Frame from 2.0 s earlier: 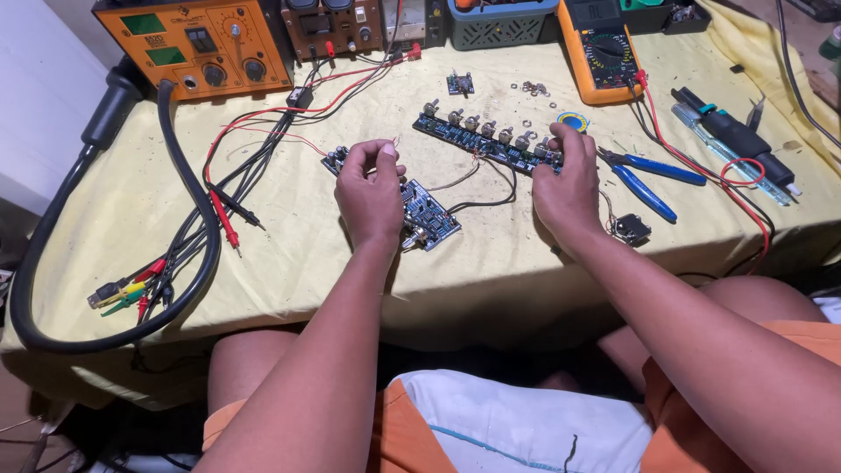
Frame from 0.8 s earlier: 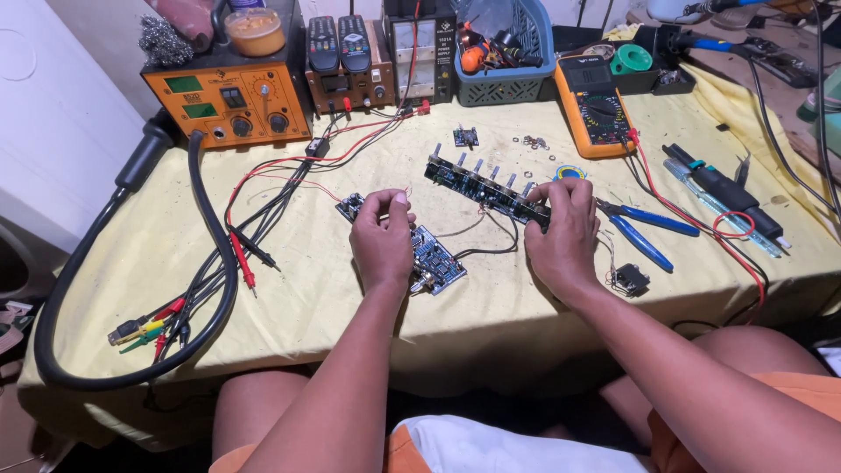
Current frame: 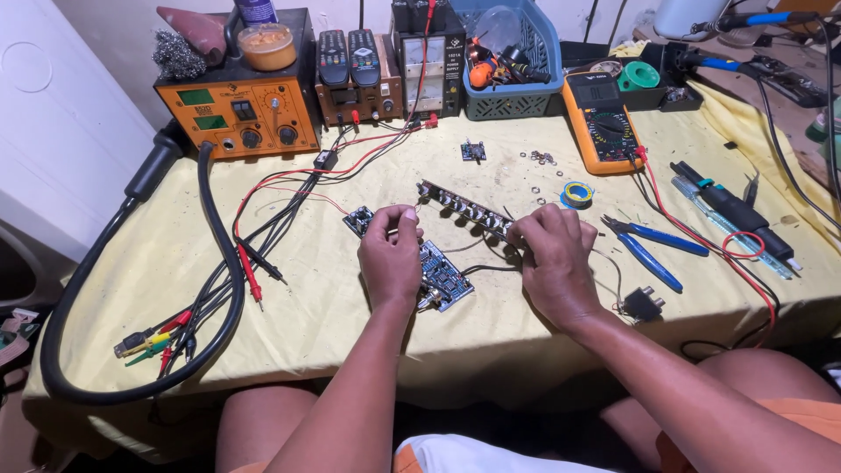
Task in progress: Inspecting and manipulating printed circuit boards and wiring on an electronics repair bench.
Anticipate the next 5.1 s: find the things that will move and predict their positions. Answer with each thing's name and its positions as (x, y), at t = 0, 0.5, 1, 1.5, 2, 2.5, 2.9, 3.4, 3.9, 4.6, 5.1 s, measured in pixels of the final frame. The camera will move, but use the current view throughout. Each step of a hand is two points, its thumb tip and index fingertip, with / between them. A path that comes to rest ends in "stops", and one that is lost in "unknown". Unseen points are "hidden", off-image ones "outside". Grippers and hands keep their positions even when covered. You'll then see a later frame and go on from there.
right hand: (526, 248)/(514, 246) (529, 237)/(519, 223) (552, 236)/(543, 221) (473, 238)/(467, 226) (467, 250)/(469, 238) (470, 251)/(466, 246) (502, 242)/(506, 216) (485, 251)/(482, 246) stops

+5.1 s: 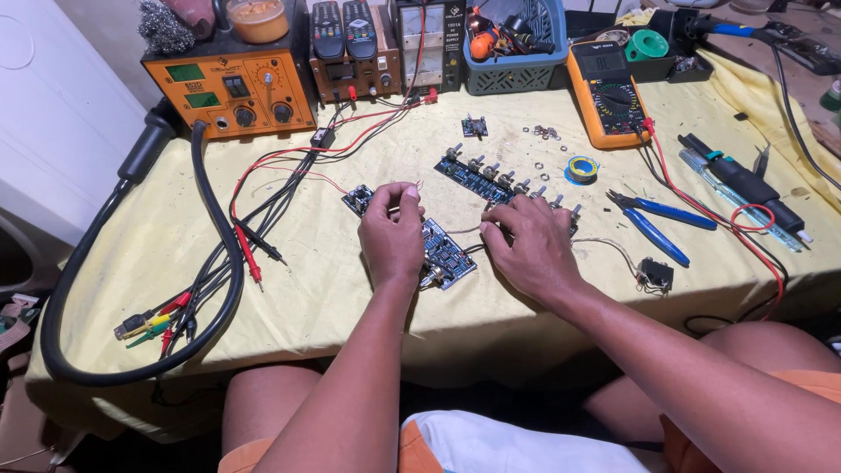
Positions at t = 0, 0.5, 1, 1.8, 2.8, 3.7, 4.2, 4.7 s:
right hand: (486, 227)/(484, 225) (487, 227)/(485, 225) (487, 226)/(483, 225) (486, 226)/(483, 225) (486, 226)/(482, 224) (486, 226)/(482, 219) (479, 224)/(478, 208) (482, 226)/(476, 209)

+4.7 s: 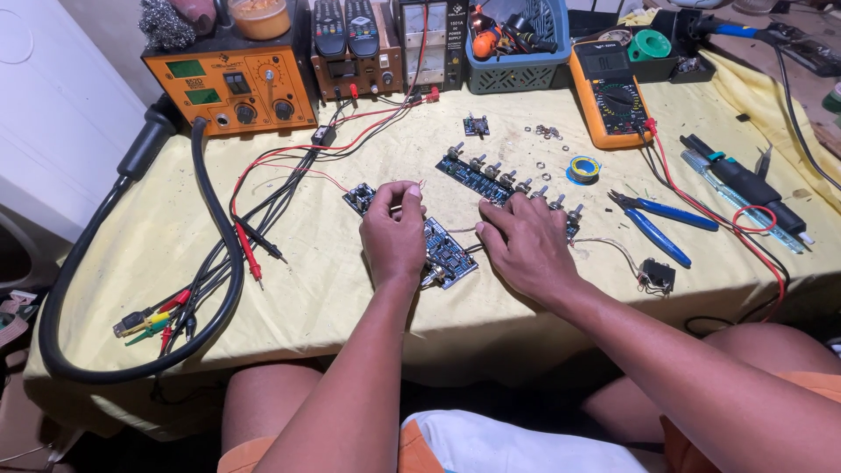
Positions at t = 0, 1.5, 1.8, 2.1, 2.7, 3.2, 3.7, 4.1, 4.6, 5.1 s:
right hand: (483, 225)/(477, 208) (483, 223)/(478, 208) (474, 202)/(475, 195) (472, 208)/(479, 199) stops

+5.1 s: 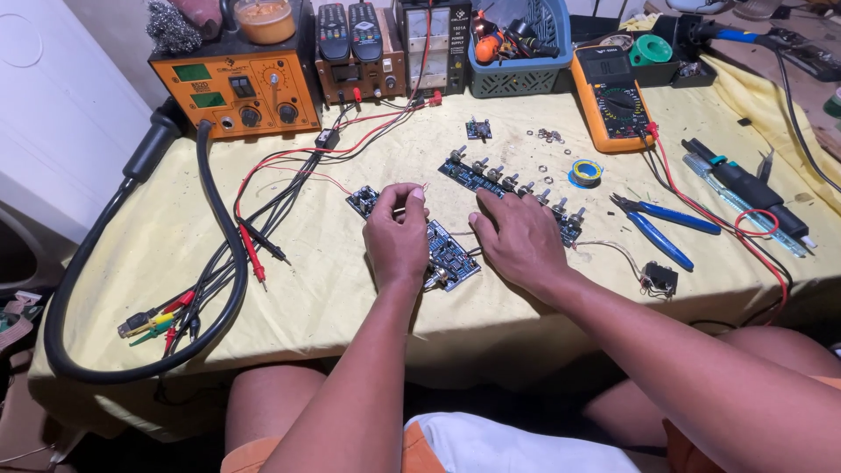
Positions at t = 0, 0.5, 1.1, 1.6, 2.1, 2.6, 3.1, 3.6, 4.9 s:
short black cable with stripped ends: (423, 194) (412, 194) (422, 194) (447, 191) (463, 197) (440, 213) stops
left hand: (416, 194)/(423, 187) (408, 189)/(414, 183) (394, 164)/(401, 167) (425, 160)/(430, 157) (452, 168)/(450, 159) (434, 194)/(437, 186) (425, 208)/(426, 192) (427, 211)/(416, 193) (432, 214)/(428, 204)
right hand: (476, 213)/(479, 197) (482, 209)/(478, 200) (481, 210)/(477, 199) (483, 209)/(477, 199) (482, 210)/(475, 200) (484, 210)/(477, 200) (484, 210)/(478, 199) (489, 206)/(480, 195) (514, 189)/(507, 187)

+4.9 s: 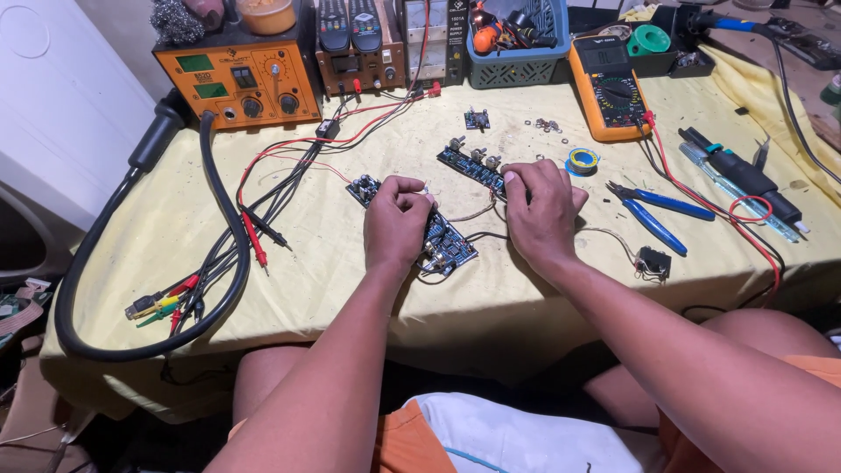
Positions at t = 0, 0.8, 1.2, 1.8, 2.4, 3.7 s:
right hand: (510, 176)/(503, 174) (536, 182)/(524, 170) (536, 189)/(524, 173) (535, 191)/(524, 173) (533, 184)/(523, 171) (547, 178)/(542, 169)

